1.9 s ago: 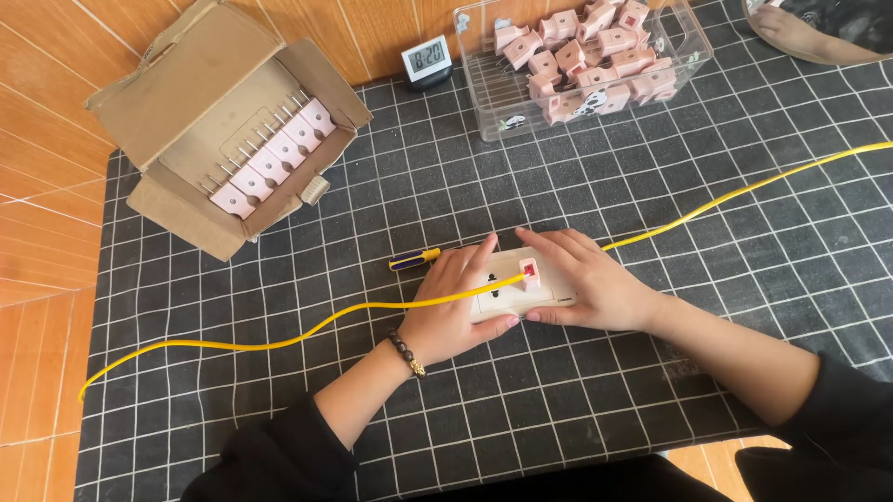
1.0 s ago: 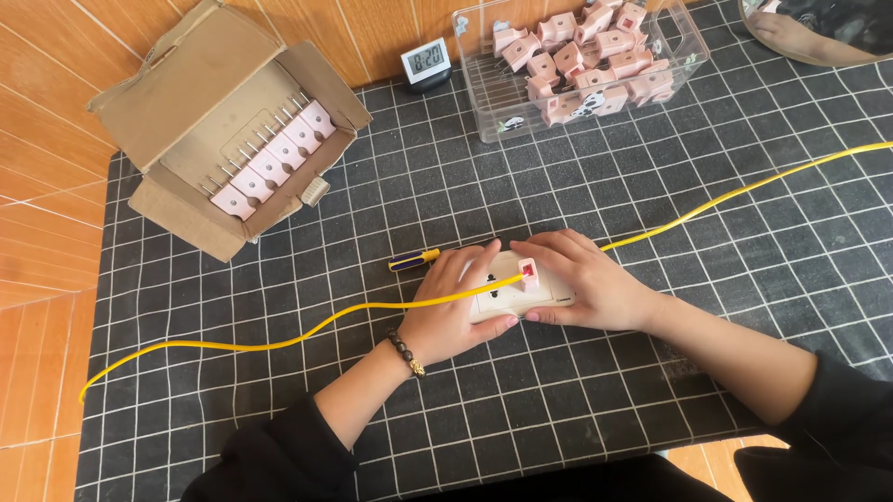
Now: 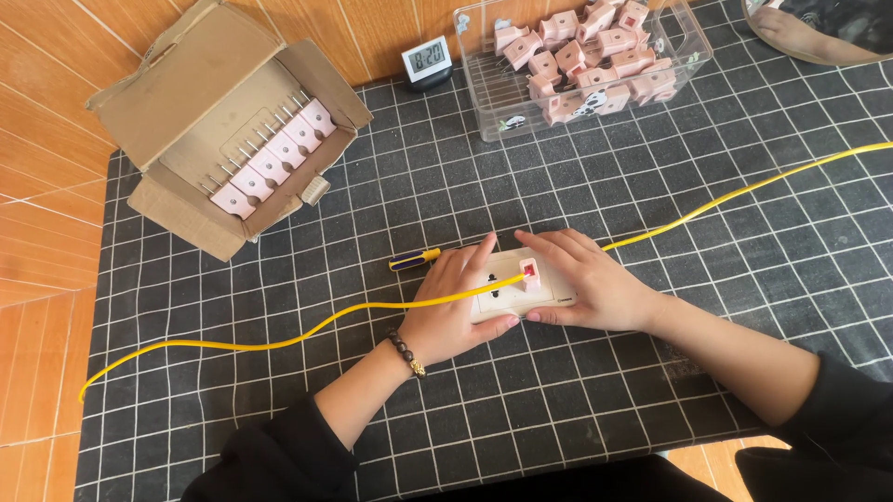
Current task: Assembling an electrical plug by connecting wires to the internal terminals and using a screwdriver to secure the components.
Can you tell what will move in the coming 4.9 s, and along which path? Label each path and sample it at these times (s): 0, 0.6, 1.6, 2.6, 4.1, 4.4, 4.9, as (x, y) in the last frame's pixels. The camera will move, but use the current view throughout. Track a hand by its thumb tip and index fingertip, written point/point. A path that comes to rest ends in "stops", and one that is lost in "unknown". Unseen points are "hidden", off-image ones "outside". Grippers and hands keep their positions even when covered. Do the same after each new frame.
yellow and blue screwdriver: (426, 257) (426, 257) (426, 257) (426, 257) (426, 257) (428, 246) (432, 227)
white power socket box: (519, 283) (519, 283) (519, 283) (515, 289) (681, 189) stops
yellow cable: (300, 337) (300, 337) (300, 337) (298, 349) (296, 321) (306, 326) (310, 317)
pink plug body: (530, 273) (530, 273) (530, 273) (532, 285) (542, 236) (555, 222) (554, 218)
left hand: (511, 320)/(497, 238) (512, 319)/(501, 240) (512, 321)/(504, 251) (530, 349)/(552, 303) (520, 348)/(540, 293) (444, 258)/(449, 255) (411, 233)/(427, 219)
right hand: (524, 321)/(518, 240) (524, 322)/(518, 240) (526, 321)/(518, 249) (525, 327)/(520, 258) (538, 237)/(523, 244) (561, 219)/(540, 225) (576, 218)/(533, 212)

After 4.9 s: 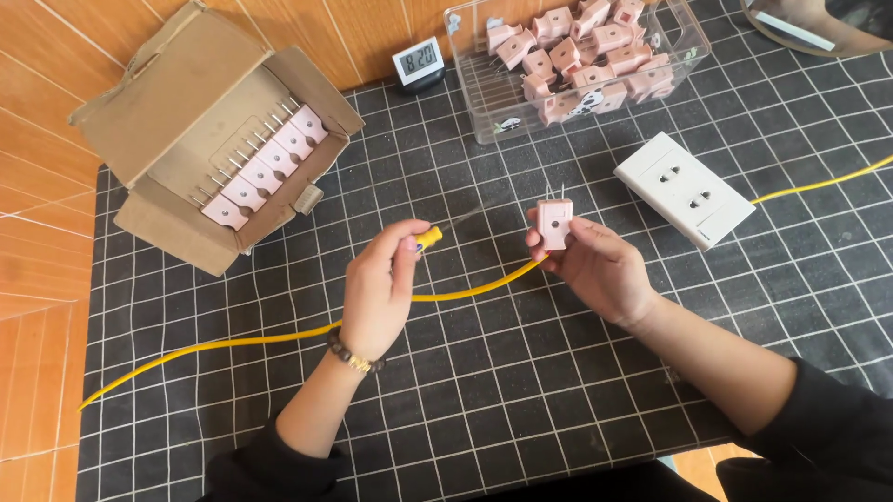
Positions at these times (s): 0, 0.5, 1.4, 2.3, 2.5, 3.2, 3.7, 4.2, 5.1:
yellow and blue screwdriver: (430, 237) (449, 280) (449, 269) stops
pink plug body: (554, 223) (547, 230) (547, 231) (547, 231) (548, 233) (549, 232) (542, 235) stops
left hand: (408, 243)/(424, 228) (458, 281)/(477, 269) (458, 265)/(460, 241) (453, 269)/(458, 234) (442, 260)/(455, 250) (446, 261)/(446, 232) (429, 254)/(441, 241) (462, 270)/(458, 240) (456, 273)/(462, 243)
right hand: (576, 222)/(532, 217) (569, 230)/(526, 226) (552, 244)/(532, 217) (548, 241)/(536, 212) (549, 244)/(537, 214) (548, 244)/(537, 216) (541, 249)/(532, 222) stops

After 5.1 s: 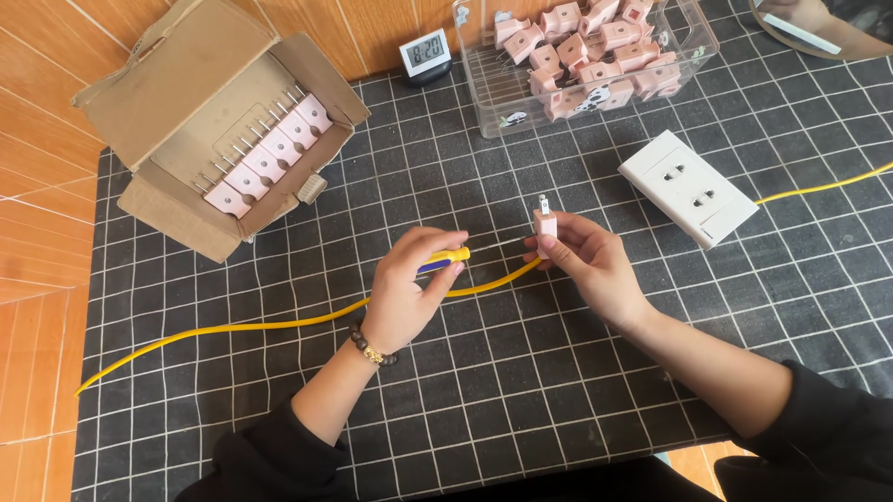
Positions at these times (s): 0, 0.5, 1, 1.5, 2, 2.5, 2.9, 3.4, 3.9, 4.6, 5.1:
yellow and blue screwdriver: (456, 255) (456, 252) (456, 262) (465, 268) (461, 256) (491, 322) stops
pink plug body: (546, 230) (549, 230) (553, 236) (552, 235) (559, 247) (555, 246) (575, 222) (611, 217) (619, 214) stops
pink plug cover half: hidden hidden hidden hidden (541, 244) (536, 241) (556, 214) (585, 191) stops
metal plug prong: hidden hidden hidden hidden hidden (549, 236) (539, 216) (539, 217) (538, 214) stops
metal plug prong: hidden hidden hidden hidden hidden hidden hidden (582, 263) (577, 261) (550, 248) (550, 248)
left hand: (459, 263)/(465, 233) (453, 256)/(457, 240) (449, 251)/(455, 245) (460, 263)/(464, 258) (457, 261)/(459, 239) (483, 317)/(489, 301) (491, 313)/(493, 299) stops
right hand: (543, 240)/(535, 217) (543, 240)/(535, 221) (552, 232)/(544, 224) (550, 232)/(541, 216) (554, 238)/(530, 216) (560, 226)/(528, 217) (551, 230)/(541, 198) (589, 198)/(596, 159) (578, 270)/(579, 260) (564, 389)/(546, 377) (542, 358)/(539, 356)

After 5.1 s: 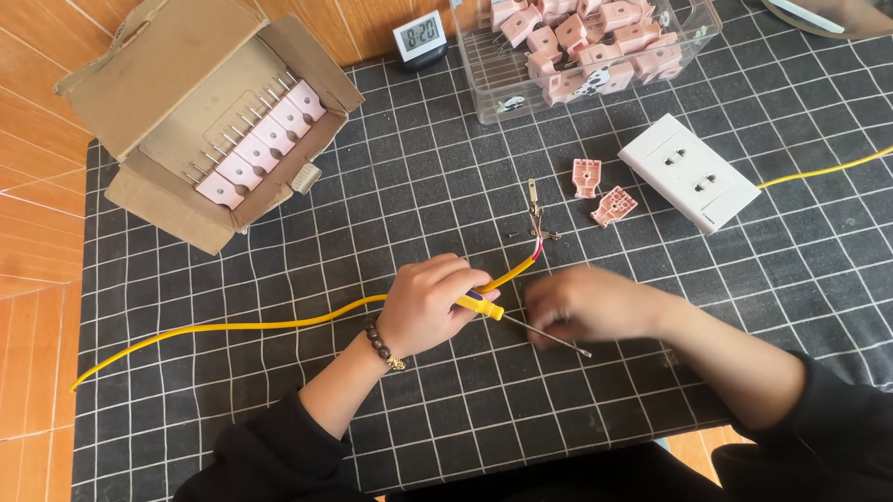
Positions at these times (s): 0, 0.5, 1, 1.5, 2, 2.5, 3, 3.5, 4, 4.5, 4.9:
yellow and blue screwdriver: (487, 308) (492, 317) (460, 258) (461, 253) (458, 251) (465, 258) (461, 250) (464, 278) (477, 293) (424, 232) (419, 231)
yellow cable: (310, 322) (312, 323) (312, 319) (314, 320) (314, 321) (313, 317) (308, 319) (310, 320) (312, 315) (268, 286) (246, 265)
metal plug prong: (533, 197) (548, 213) (558, 214) (559, 216) (557, 218) (557, 220) (553, 222) (556, 218) (563, 210) (573, 201) (546, 219)
left hand: (491, 300)/(490, 285) (493, 307)/(497, 292) (470, 269)/(468, 245) (459, 255)/(465, 239) (456, 251)/(472, 242) (459, 258)/(470, 246) (462, 253)/(472, 230) (491, 293)/(475, 265) (474, 298)/(482, 281) (420, 239)/(415, 226) (408, 231)/(399, 203)
right hand: (542, 347)/(539, 345) (562, 201)/(544, 227) (562, 214)/(549, 210) (562, 215)/(549, 214) (561, 217)/(549, 217) (555, 223)/(552, 223) (557, 217)/(553, 218) (555, 218)/(549, 219) (562, 208)/(554, 212) (573, 197)/(563, 196) (549, 222)/(540, 218)

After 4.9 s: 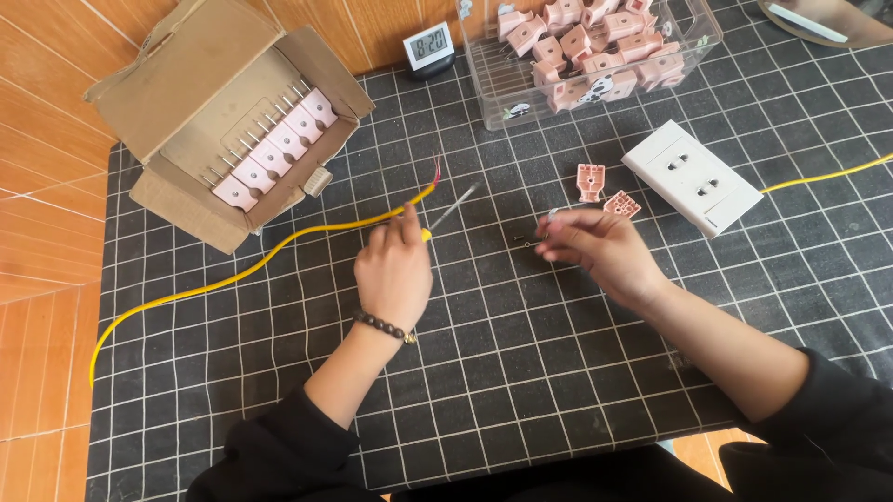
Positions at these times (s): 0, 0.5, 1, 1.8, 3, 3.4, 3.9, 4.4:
yellow and blue screwdriver: (426, 234) (507, 324) (495, 309) (474, 300) (494, 313) (491, 307) (484, 268) (485, 272)
pink plug body: (621, 206) (621, 206) (616, 210) (533, 272) (531, 303) (530, 294) (576, 231) (572, 235)
metal plug prong: (550, 223) (522, 305) (518, 288) (514, 280) (526, 302) (545, 263) (566, 222) (560, 223)
left hand: (415, 234)/(407, 207) (497, 301)/(519, 294) (492, 292)/(507, 285) (497, 284)/(508, 276) (504, 306)/(514, 299) (503, 297)/(515, 282) (493, 279)/(494, 260) (483, 271)/(487, 266)
right hand: (552, 226)/(544, 222) (525, 307)/(510, 290) (597, 225)/(637, 205) (528, 291)/(515, 253) (508, 317)/(536, 336) (512, 308)/(527, 331) (558, 236)/(551, 243) (553, 237)/(548, 242)

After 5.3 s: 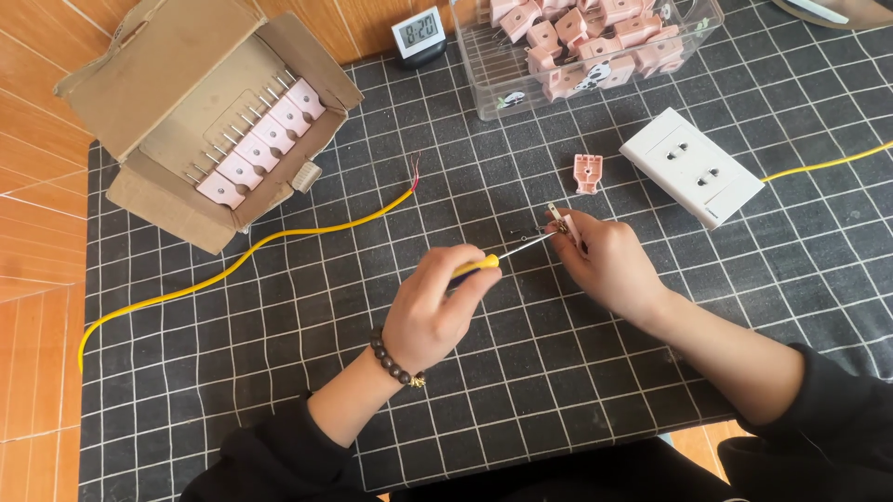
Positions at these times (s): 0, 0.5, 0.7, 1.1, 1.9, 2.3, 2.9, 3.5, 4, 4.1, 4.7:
yellow and blue screwdriver: (486, 262) (487, 264) (488, 267) (494, 269) (473, 253) (469, 251) (494, 300) (497, 305) (491, 287) (492, 295) (503, 314)
pink plug body: (571, 231) (569, 232) (569, 232) (570, 232) (595, 200) (587, 204) (575, 221) (560, 239) (555, 243) (542, 261) (539, 296)
metal plug prong: (557, 218) (555, 219) (554, 218) (555, 219) (600, 185) (590, 191) (575, 205) (557, 218) (556, 225) (542, 243) (528, 282)
metal plug prong: (552, 227) (552, 227) (552, 227) (552, 227) (552, 227) (552, 227) (539, 255) (525, 270) (516, 272) (517, 276) (520, 288)
left hand: (487, 272)/(500, 268) (484, 272)/(491, 258) (494, 276)/(503, 267) (497, 281)/(510, 275) (467, 253)/(471, 227) (487, 264)/(477, 227) (494, 289)/(506, 272) (503, 295)/(512, 278) (487, 288)/(504, 269) (490, 289)/(508, 274) (501, 298)/(516, 297)
right hand: (555, 236)/(553, 220) (556, 238)/(554, 223) (555, 237)/(553, 222) (555, 237)/(554, 223) (576, 184)/(577, 227) (571, 189)/(559, 217) (559, 204)/(548, 238) (544, 224)/(532, 258) (544, 229)/(530, 260) (535, 244)/(530, 283) (518, 299)/(541, 324)

